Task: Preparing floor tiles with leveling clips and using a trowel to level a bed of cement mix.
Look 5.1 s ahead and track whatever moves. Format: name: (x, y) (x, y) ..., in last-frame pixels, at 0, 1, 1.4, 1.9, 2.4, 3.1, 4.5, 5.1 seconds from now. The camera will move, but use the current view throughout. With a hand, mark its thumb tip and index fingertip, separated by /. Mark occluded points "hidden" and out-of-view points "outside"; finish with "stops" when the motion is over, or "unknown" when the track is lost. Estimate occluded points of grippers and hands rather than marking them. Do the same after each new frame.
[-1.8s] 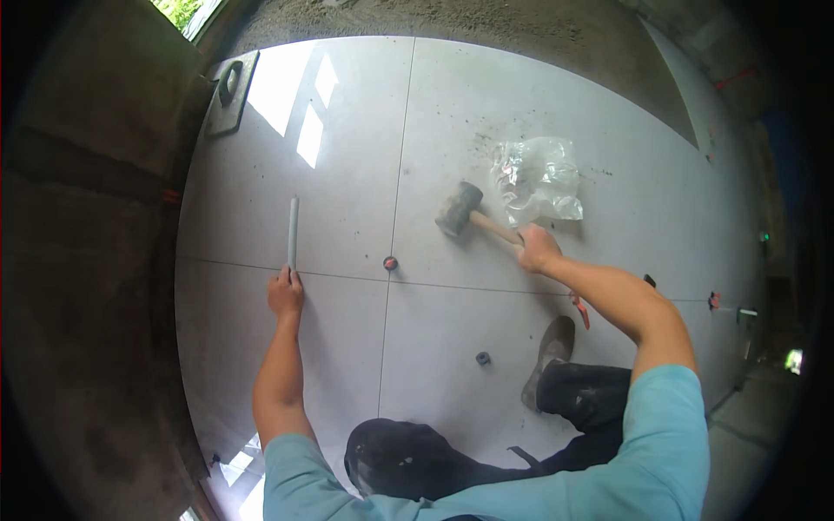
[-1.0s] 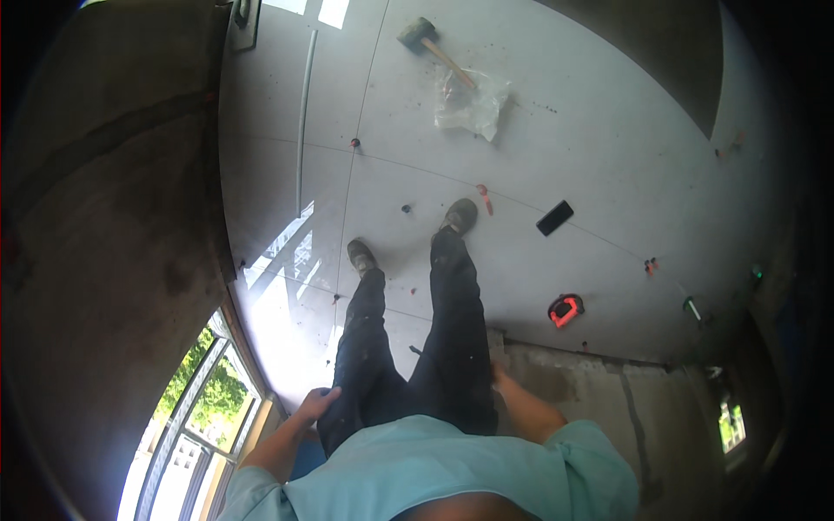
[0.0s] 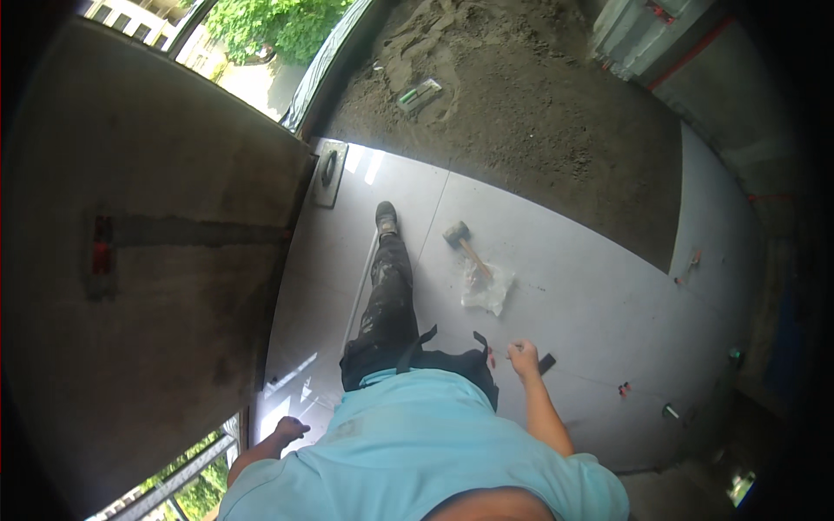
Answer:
long straightedge ruler with markings: (361, 289) (361, 289) (361, 289) (361, 289) (361, 289) (350, 261) (322, 188) (320, 193)
left hand: (311, 428)/(305, 430) (315, 51)/(311, 51) outside outside (550, 32)/(552, 33) (534, 45)/(540, 49) (541, 72)/(543, 77) (538, 67)/(541, 72)
right hand: (510, 347)/(510, 345) (439, 132)/(435, 146) (399, 108)/(392, 116) (399, 75)/(392, 82) (398, 150)/(393, 156) (383, 218)/(376, 222) (342, 170)/(339, 174) (339, 178)/(334, 182)

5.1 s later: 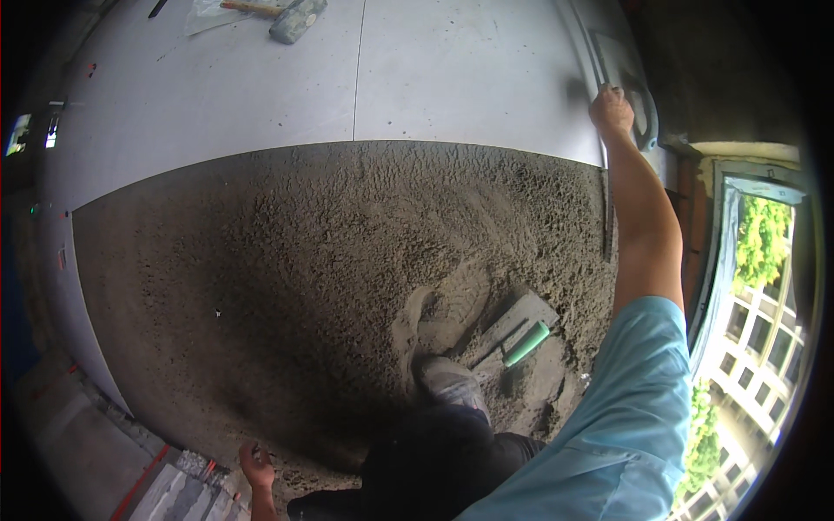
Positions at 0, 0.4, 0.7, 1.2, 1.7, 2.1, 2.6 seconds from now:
long straightedge ruler with markings: (603, 104) (565, 90) (480, 146) (393, 99) (268, 437) (203, 498) outside
steel trowel with green handle: (513, 336) (513, 336) (513, 336) (513, 336) (513, 336) (520, 317) (538, 355)
left hand: (262, 452)/(255, 444) (270, 451)/(263, 443) (274, 445)/(266, 436) (284, 455)/(276, 449) (284, 420)/(299, 406) (170, 491)/(171, 479) outside
right hand: (601, 95)/(604, 93) (579, 105)/(571, 94) (526, 142)/(513, 138) (434, 105)/(411, 96) (401, 365)/(394, 350) (545, 330)/(538, 315) (561, 372)/(571, 352)

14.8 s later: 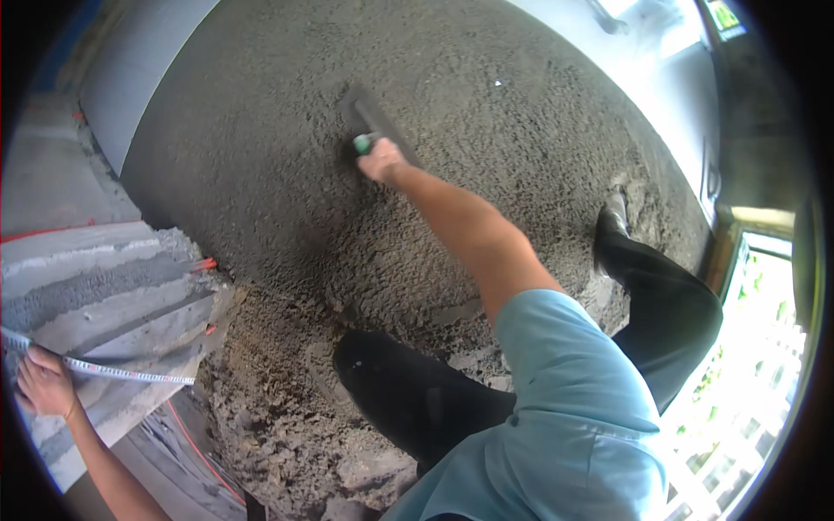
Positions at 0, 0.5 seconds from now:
steel trowel with green handle: (375, 133) (557, 129)
left hand: (29, 347)/(33, 356) (26, 330)/(28, 340)
right hand: (365, 159)/(371, 148) (539, 133)/(540, 136)

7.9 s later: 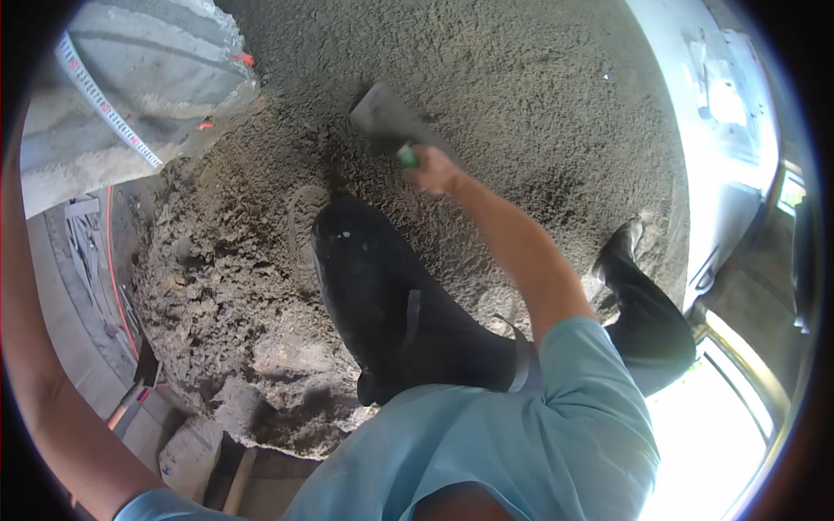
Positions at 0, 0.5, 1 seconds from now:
steel trowel with green handle: (400, 134) (501, 86) (421, 73)
right hand: (410, 172)/(412, 163) (479, 98)/(476, 102) (414, 105)/(418, 94)

